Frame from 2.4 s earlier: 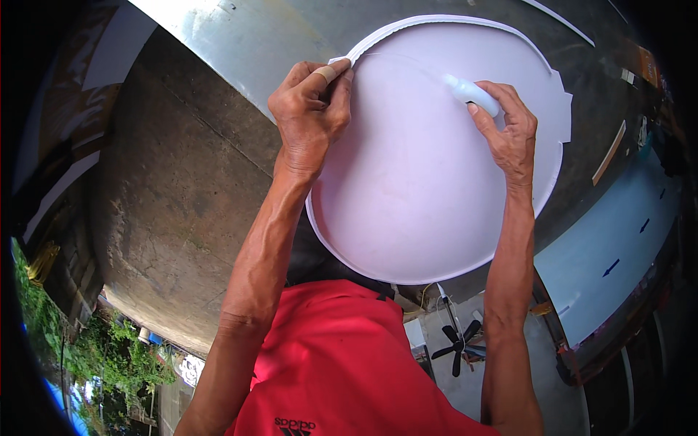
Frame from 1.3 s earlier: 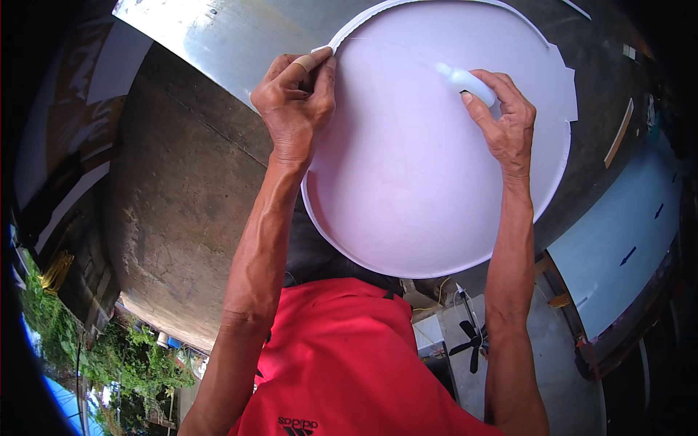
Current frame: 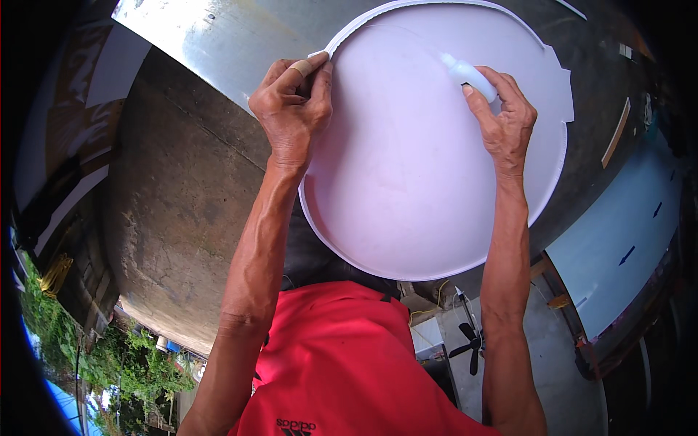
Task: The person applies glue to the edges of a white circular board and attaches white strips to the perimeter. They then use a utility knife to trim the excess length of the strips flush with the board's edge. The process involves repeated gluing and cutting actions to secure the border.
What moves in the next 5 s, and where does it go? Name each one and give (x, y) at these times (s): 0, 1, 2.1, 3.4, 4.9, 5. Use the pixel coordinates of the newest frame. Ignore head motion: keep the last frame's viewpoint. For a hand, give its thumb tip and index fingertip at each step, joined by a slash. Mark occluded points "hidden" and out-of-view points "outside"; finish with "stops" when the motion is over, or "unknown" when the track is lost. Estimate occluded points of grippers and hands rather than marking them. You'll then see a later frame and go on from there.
small white glue bottle: (470, 78) (464, 96) (520, 117) (568, 192) stops
left hand: (326, 67)/(325, 52) (328, 63)/(328, 49) (324, 68)/(321, 55) (332, 60)/(324, 57) (331, 102)/(331, 88) (331, 99)/(330, 85)
right hand: (469, 88)/(477, 70) (462, 106)/(467, 87) (511, 126)/(513, 103) (398, 51)/(393, 78) (366, 29)/(380, 60) (362, 34)/(379, 63)

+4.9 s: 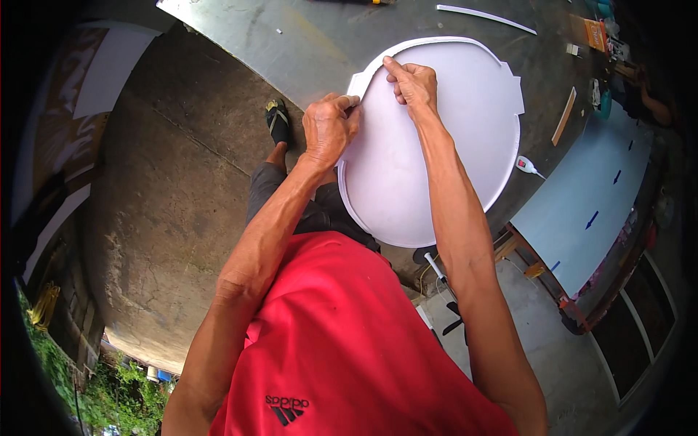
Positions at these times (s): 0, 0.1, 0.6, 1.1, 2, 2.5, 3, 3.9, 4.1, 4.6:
yellow and black utility knife: (371, 2) (371, 2) (371, 2) outside outside (400, 13) (467, 99) (426, 103) (411, 95) (402, 97)
left hand: (357, 109)/(356, 99) (358, 107)/(356, 96) (361, 107)/(357, 100) (350, 91)/(342, 88) (360, 92)/(358, 87) (362, 92)/(355, 88) (360, 87)/(354, 90) (360, 82)/(349, 93) (363, 83)/(359, 95) (363, 84)/(360, 97)
right hand: (382, 57)/(389, 79) (380, 60)/(389, 81) (373, 69)/(387, 87) (347, 184)/(353, 194) outside outside (486, 111)/(472, 102) (427, 116)/(423, 106) (413, 110)/(414, 93) (407, 113)/(408, 93)

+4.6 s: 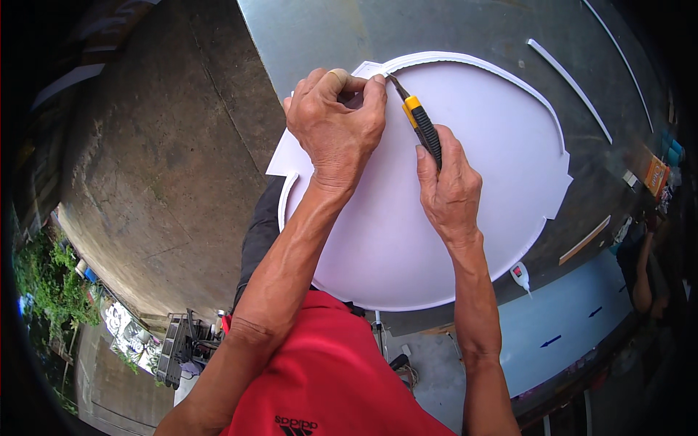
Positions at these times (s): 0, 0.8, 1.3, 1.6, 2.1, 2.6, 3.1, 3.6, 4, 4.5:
right hand: (419, 150)/(434, 124) (415, 150)/(433, 121) (415, 150)/(431, 126) (416, 150)/(433, 126) (417, 150)/(433, 126) (416, 149)/(432, 138) (414, 153)/(431, 141) (412, 152)/(428, 145) (412, 150)/(428, 150) (412, 147)/(429, 151)

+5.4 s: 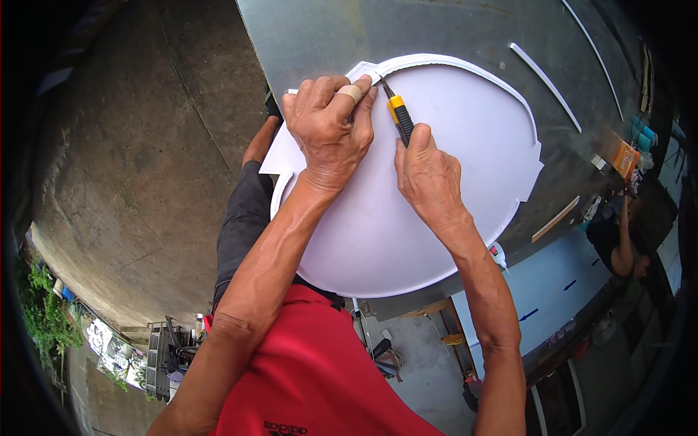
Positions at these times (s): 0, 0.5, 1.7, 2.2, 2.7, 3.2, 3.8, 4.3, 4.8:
yellow and black utility knife: (401, 118) (402, 118) (408, 143) (405, 126) (406, 136) (391, 128) (394, 124) (395, 123) (396, 129)
short white strip piece: (354, 78) (330, 87) (334, 22) hidden hidden hidden hidden hidden hidden
left hand: (371, 90)/(368, 83) (371, 89)/(366, 84) (353, 30)/outside (357, 68)/(361, 19) (353, 56)/(359, 21) (346, 66)/(359, 25) (344, 68)/(358, 29) (346, 68)/(358, 30) (342, 69)/(353, 33)
right hand: (396, 144)/(414, 146) (401, 140)/(417, 144) (397, 148)/(406, 151) (392, 135)/(408, 138) (396, 143)/(398, 143) (382, 147)/(402, 114) (387, 142)/(405, 110) (389, 141)/(405, 109) (390, 147)/(408, 115)

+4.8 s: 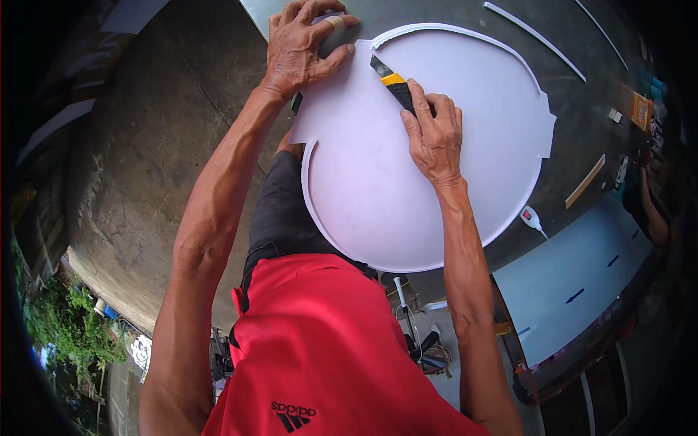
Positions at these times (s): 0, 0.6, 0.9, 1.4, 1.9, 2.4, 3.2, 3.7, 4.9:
small white glue bottle: (530, 218) (530, 218) (530, 218) (530, 218) (530, 218) (530, 218) (529, 207) (531, 203) (541, 219)
yellow and black utility knife: (398, 88) (459, 215) (448, 278) (436, 275) (459, 255) (466, 258) (471, 263) stops
white circular board: (422, 148) (422, 148) (422, 148) (422, 148) (434, 145) (446, 148) stops
short white strip piece: hidden hidden hidden (331, 37) (331, 37) (331, 37) (331, 37) (331, 37) (368, 52)
left hand: (347, 54)/(349, 24) (338, 22)/(348, 10) (334, 23)/(350, 7) (292, 57)/(292, 52) (310, 104)/(305, 109) (321, 114)/(314, 121) (283, 138)/(273, 140) (274, 124)/(269, 125) (351, 60)/(359, 51)
right hand: (403, 115)/(412, 83) (452, 205)/(441, 187) (446, 271)/(447, 259) (434, 265)/(437, 264) (452, 243)/(457, 244) (460, 246)/(466, 244) (517, 196)/(525, 205) (529, 191)/(529, 198) (356, 121)/(358, 116)

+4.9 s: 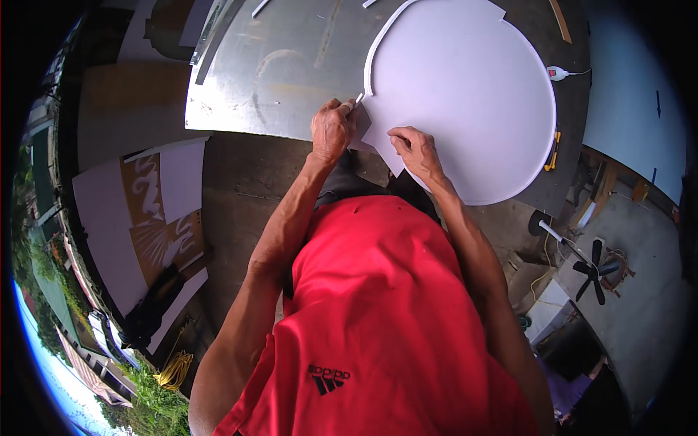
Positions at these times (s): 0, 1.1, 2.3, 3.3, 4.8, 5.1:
left hand: (355, 111)/(353, 102) (360, 111)/(363, 102) (365, 114)/(367, 103) (358, 115)/(360, 104) stops
right hand: (394, 138)/(392, 134) (378, 103)/(379, 102) (380, 98)/(383, 100) (565, 158)/(569, 154) (564, 150)/(564, 149) (569, 159)/(571, 158)

